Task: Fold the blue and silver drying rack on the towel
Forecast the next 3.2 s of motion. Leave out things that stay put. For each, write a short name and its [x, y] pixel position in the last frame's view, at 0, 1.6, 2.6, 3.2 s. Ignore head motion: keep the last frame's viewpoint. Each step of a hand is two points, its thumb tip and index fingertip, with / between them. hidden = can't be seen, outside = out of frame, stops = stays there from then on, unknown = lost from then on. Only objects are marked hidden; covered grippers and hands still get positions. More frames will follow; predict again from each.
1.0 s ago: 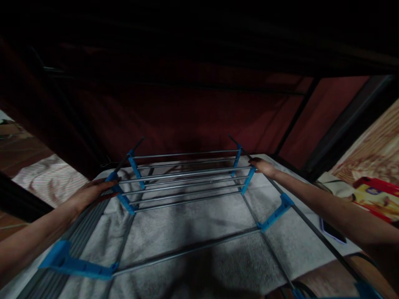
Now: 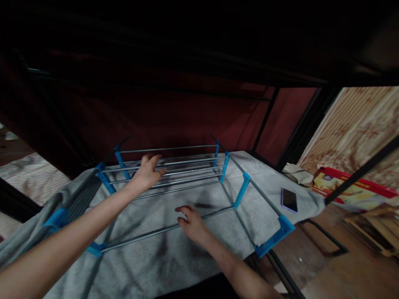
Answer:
left hand: [166, 169]/[162, 158] [111, 249]/[103, 254] [105, 255]/[107, 252] [107, 259]/[94, 249]
right hand: [179, 220]/[172, 212] [189, 227]/[186, 224] [180, 231]/[178, 230] [183, 240]/[173, 235]

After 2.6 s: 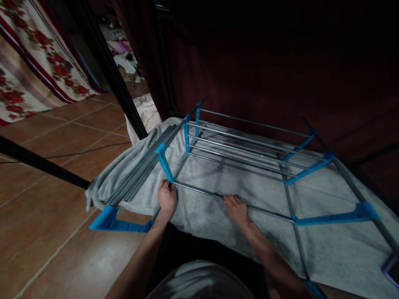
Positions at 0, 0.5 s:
right hand: [226, 202]/[223, 200] [227, 212]/[220, 202]

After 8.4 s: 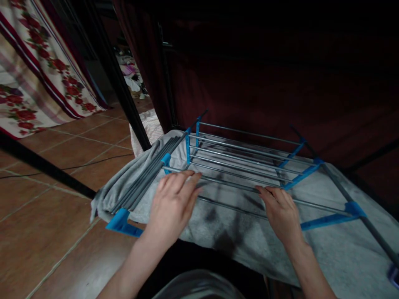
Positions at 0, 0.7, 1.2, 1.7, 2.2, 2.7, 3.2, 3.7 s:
left hand: [199, 190]/[204, 175] [169, 172]/[175, 160] [166, 171]/[173, 158] [163, 172]/[173, 159] [161, 172]/[172, 157] [162, 171]/[173, 155] [167, 168]/[174, 154] [169, 149]/[174, 158]
right hand: [264, 198]/[256, 187] [242, 195]/[237, 184] [207, 186]/[193, 178] [185, 172]/[175, 168] [175, 168]/[169, 159] [181, 171]/[168, 161] [177, 171]/[168, 161] [176, 168]/[178, 167]

